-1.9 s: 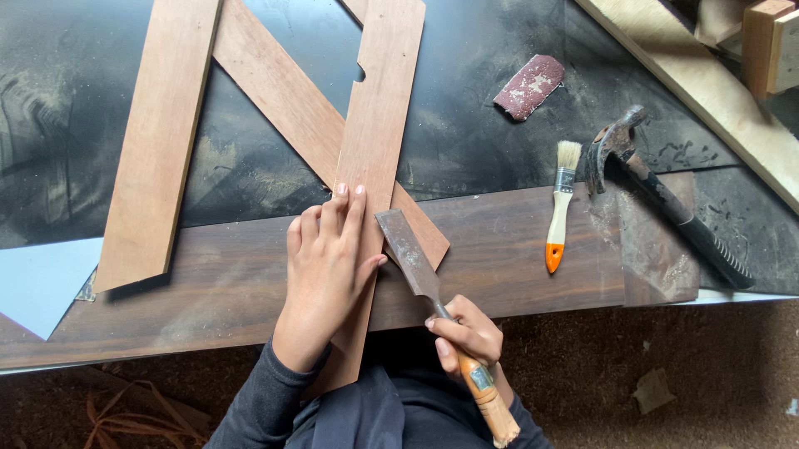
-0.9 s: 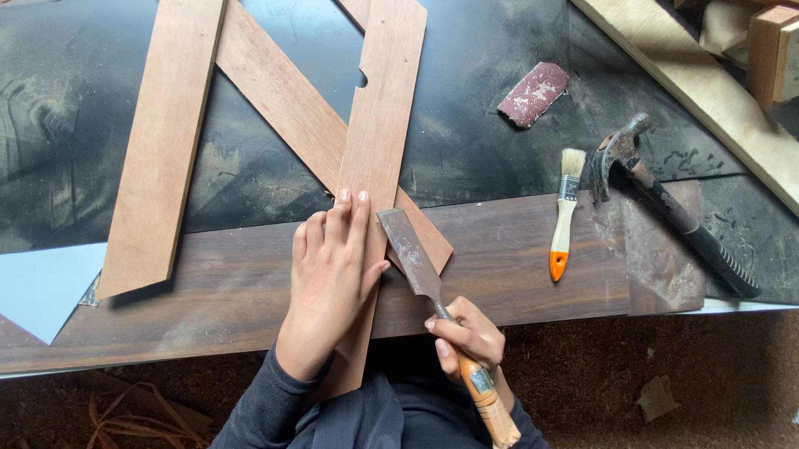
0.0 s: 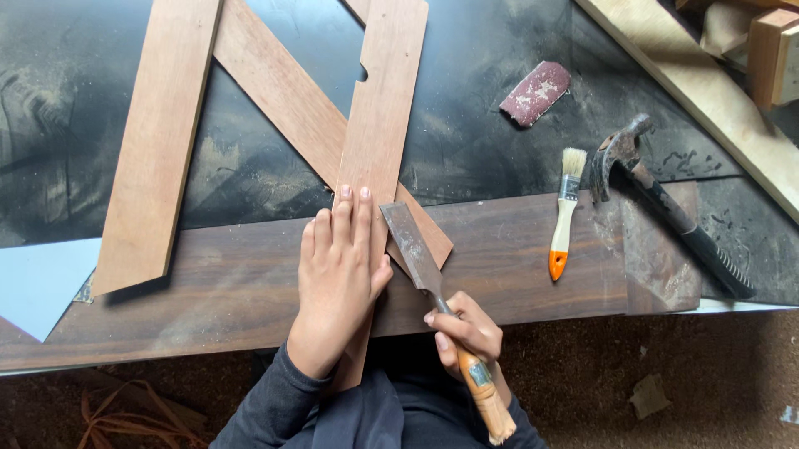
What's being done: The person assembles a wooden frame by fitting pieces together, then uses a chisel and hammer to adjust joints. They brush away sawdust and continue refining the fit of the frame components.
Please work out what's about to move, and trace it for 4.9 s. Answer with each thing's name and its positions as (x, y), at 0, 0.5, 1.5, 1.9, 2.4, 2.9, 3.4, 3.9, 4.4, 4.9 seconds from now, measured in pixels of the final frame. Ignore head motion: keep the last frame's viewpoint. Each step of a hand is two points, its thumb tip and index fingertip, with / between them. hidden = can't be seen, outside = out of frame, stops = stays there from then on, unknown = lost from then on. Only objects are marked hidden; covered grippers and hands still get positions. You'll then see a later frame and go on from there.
wood-handled chisel: (446, 311) (454, 324) (453, 326) (451, 320) (447, 320) (447, 322) (448, 317) (449, 325) (456, 326) (458, 333)
left hand: (381, 260)/(360, 191) (382, 263)/(361, 194) (387, 263)/(364, 200) (386, 262)/(363, 201) (389, 266)/(359, 203) stops
right hand: (445, 332)/(437, 322) (443, 335)/(436, 326) (449, 346)/(443, 332) (441, 337)/(434, 325) (439, 340)/(433, 330) (440, 342)/(432, 331) (438, 341)/(433, 330) (438, 341)/(432, 332) (438, 348)/(437, 335) (439, 360)/(441, 341)

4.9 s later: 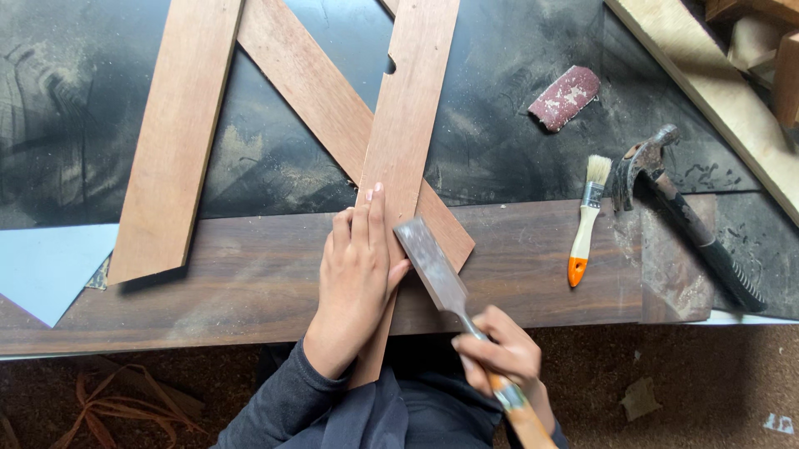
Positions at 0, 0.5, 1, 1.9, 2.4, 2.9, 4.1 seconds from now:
wood-handled chisel: (473, 329) (475, 326) (461, 309) (469, 322) (452, 299) (461, 313) (425, 285)
left hand: (408, 263)/(371, 184) (405, 263)/(369, 183) (410, 260)/(369, 183) (405, 262)/(365, 182) (409, 262)/(367, 182) (407, 260)/(366, 180) (423, 325)/(422, 310)
right hand: (454, 355)/(456, 337) (452, 350)/(457, 336) (448, 349)/(452, 329) (456, 349)/(456, 338) (440, 330)/(441, 315) (443, 333)/(446, 323) (405, 292)/(407, 270)

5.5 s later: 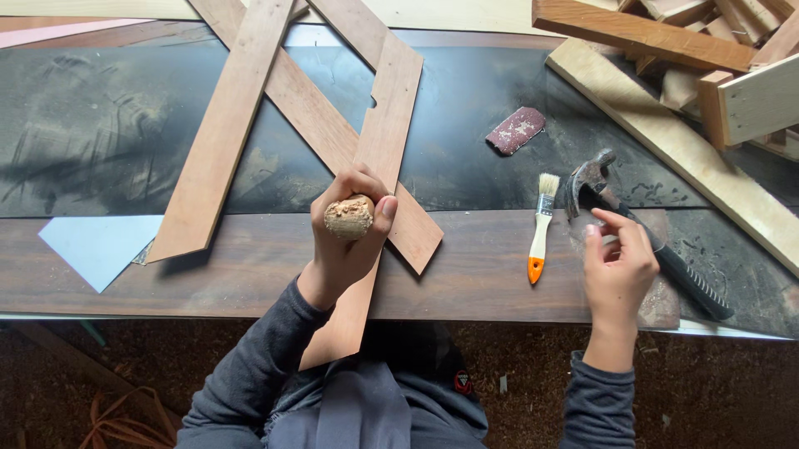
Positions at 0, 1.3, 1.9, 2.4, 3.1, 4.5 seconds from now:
wood-handled chisel: (352, 218) (350, 232) (354, 235) (364, 238) (407, 235) (399, 226)
claw hammer with black grip: (642, 236) (578, 261) (487, 256) (493, 280) (492, 292) (519, 327)
left hand: (390, 198)/(380, 201) (390, 212)/(379, 218) (389, 214)/(380, 222) (401, 220)/(390, 226) (428, 230)/(428, 204) (437, 227)/(423, 212)
right hand: (592, 228)/(598, 212) (579, 284)/(591, 277) (502, 321)/(485, 298) (496, 339)/(488, 308) (506, 363)/(489, 325) (523, 385)/(509, 337)

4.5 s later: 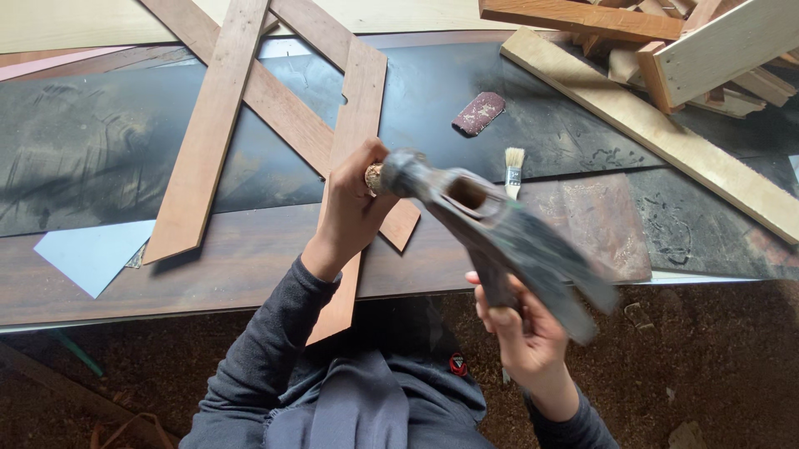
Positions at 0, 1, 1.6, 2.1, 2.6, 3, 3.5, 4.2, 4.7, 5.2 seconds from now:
wood-handled chisel: (373, 181) (354, 167) (351, 171) (357, 170) (373, 172) (365, 171) (353, 170) (350, 190) (371, 184) (389, 178)
claw hammer with black grip: (492, 268) (503, 238) (502, 235) (488, 233) (535, 261) (459, 258) (481, 249) (482, 258) (473, 272) (487, 267)
left hand: (408, 180)/(394, 166) (384, 152)/(371, 161) (382, 152)/(370, 166) (386, 155)/(373, 165) (395, 167)/(379, 168) (397, 166)/(382, 170) (381, 161)/(366, 172) (383, 174)/(370, 184) (401, 184)/(385, 180) (411, 186)/(393, 178)
right hand: (494, 305)/(481, 271) (510, 289)/(494, 271) (506, 284)/(490, 267) (496, 284)/(479, 265) (527, 313)/(504, 280) (469, 302)/(454, 279) (488, 302)/(475, 283) (485, 306)/(473, 291) (480, 319)/(468, 291) (482, 325)/(470, 296)

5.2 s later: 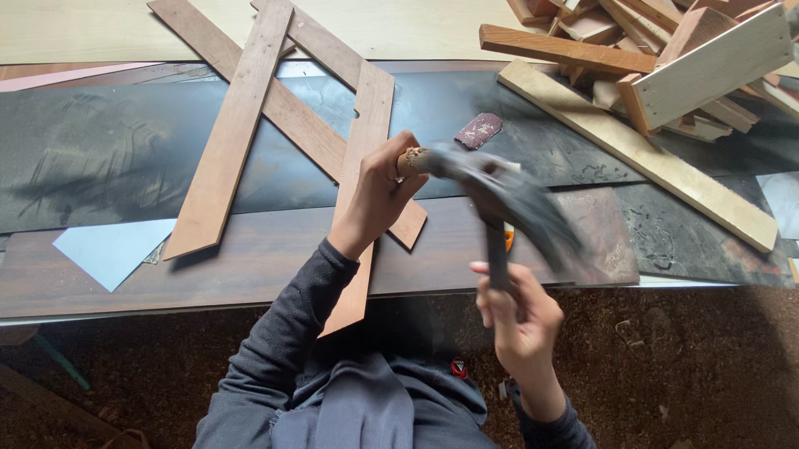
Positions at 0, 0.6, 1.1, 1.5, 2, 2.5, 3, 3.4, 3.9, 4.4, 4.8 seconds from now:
wood-handled chisel: (409, 163) (410, 158) (400, 156) (360, 160) (377, 160) (375, 163) (387, 172) (402, 167) (399, 160) (389, 161) (323, 149)
claw hammer with black grip: (497, 239) (548, 230) (499, 235) (510, 236) (504, 236) (501, 233) (471, 249) (526, 264) (540, 246) (505, 243) (515, 231)
left hand: (428, 172)/(414, 163) (424, 164)/(411, 157) (419, 159)/(410, 157) (390, 153)/(378, 163) (403, 154)/(392, 165) (403, 155)/(393, 165) (419, 173)/(404, 167) (421, 172)/(406, 169) (415, 167)/(403, 164) (410, 158)/(397, 162) (346, 131)/(343, 141)
right hand: (494, 289)/(481, 267) (539, 291)/(523, 268) (500, 280)/(488, 267) (510, 279)/(497, 269) (505, 279)/(495, 268) (501, 275)/(492, 265) (480, 290)/(468, 272) (502, 298)/(482, 278) (524, 298)/(506, 272) (501, 287)/(486, 274) (512, 275)/(497, 265)

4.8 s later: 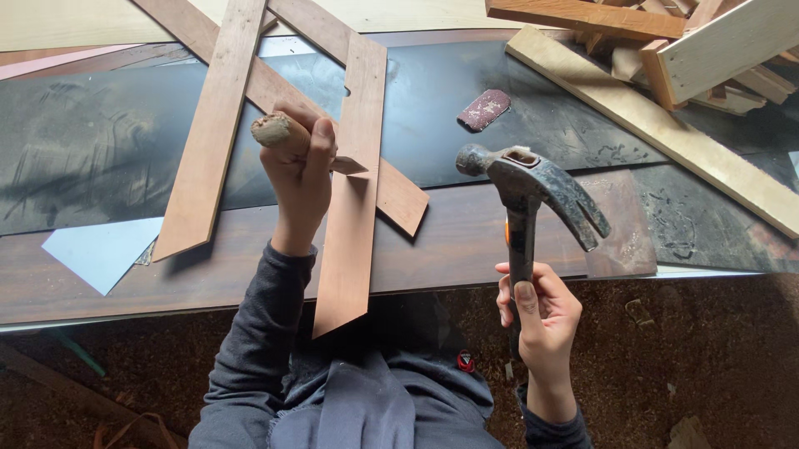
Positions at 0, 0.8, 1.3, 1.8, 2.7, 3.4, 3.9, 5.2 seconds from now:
wood-handled chisel: (303, 147) (454, 166) (479, 155) (480, 152) (479, 171) (480, 169) (514, 163) (533, 166)
claw hammer with black grip: (522, 232) (527, 215) (543, 191) (550, 171) (578, 152) (580, 147) (588, 141) (596, 149)
left hand: (329, 125)/(327, 137) (483, 152)/(471, 150) (511, 169)/(507, 160) (521, 179)/(503, 172) (511, 206)/(516, 195) (523, 203)/(512, 193) (554, 192)/(556, 184) (579, 214)/(582, 181)
right hand: (519, 282)/(502, 268) (527, 259)/(517, 246) (546, 221)/(545, 209) (550, 189)/(557, 180) (573, 159)/(587, 153) (566, 158)/(583, 141) (576, 150)/(584, 134) (547, 167)/(529, 155)

